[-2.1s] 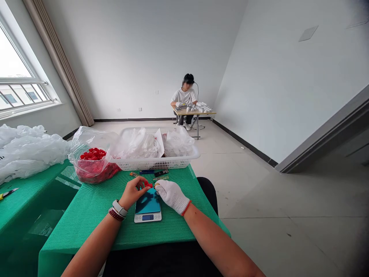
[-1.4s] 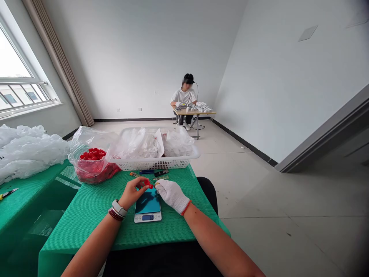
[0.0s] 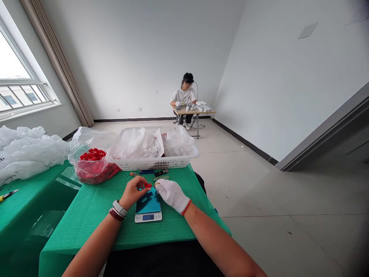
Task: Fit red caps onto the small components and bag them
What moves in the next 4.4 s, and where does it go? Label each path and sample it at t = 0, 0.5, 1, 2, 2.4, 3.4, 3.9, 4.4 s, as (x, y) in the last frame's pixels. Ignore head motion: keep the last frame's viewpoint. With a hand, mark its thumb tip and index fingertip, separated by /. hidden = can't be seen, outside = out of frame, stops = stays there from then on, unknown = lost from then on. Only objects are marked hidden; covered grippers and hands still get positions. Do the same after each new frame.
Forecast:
right hand: (157, 184)/(157, 187) (157, 184)/(157, 187) (157, 184)/(156, 186) (162, 178)/(160, 176) (156, 186)/(153, 184) (154, 191)/(151, 187) (153, 191)/(155, 191) (152, 194)/(153, 192)

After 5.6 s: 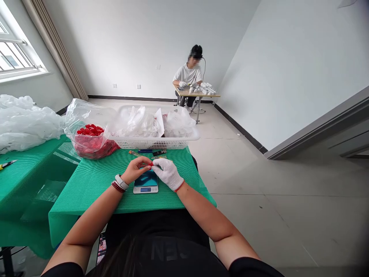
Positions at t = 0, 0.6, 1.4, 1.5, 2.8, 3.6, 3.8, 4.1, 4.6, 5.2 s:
left hand: (151, 167)/(151, 165) (151, 167)/(149, 162) (149, 163)/(149, 163) (151, 165)/(151, 159) (150, 165)/(151, 161) (148, 162)/(145, 158) (148, 162)/(144, 162) (150, 165)/(144, 166) (148, 162)/(148, 158) (151, 166)/(150, 164)

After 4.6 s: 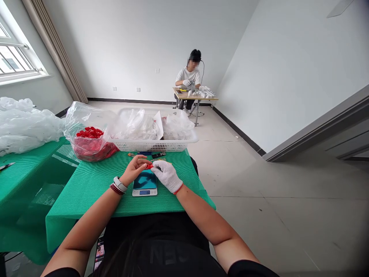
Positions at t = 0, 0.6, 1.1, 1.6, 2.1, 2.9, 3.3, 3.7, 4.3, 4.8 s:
left hand: (147, 164)/(148, 161) (150, 169)/(150, 167) (150, 170)/(146, 168) (151, 170)/(145, 170) (149, 170)/(146, 170) (146, 164)/(147, 168) (149, 166)/(146, 170) (151, 171)/(151, 168) (147, 162)/(150, 168) (150, 170)/(148, 167)

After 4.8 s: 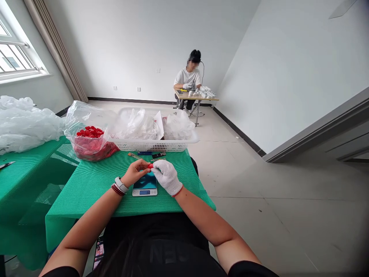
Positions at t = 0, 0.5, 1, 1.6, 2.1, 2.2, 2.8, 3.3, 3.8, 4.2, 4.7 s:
left hand: (151, 170)/(149, 167) (151, 170)/(148, 168) (148, 162)/(150, 164) (150, 165)/(151, 162) (150, 169)/(147, 165) (150, 169)/(147, 165) (152, 170)/(149, 172) (152, 166)/(153, 167) (151, 169)/(152, 166) (151, 169)/(150, 168) (148, 169)/(149, 168)

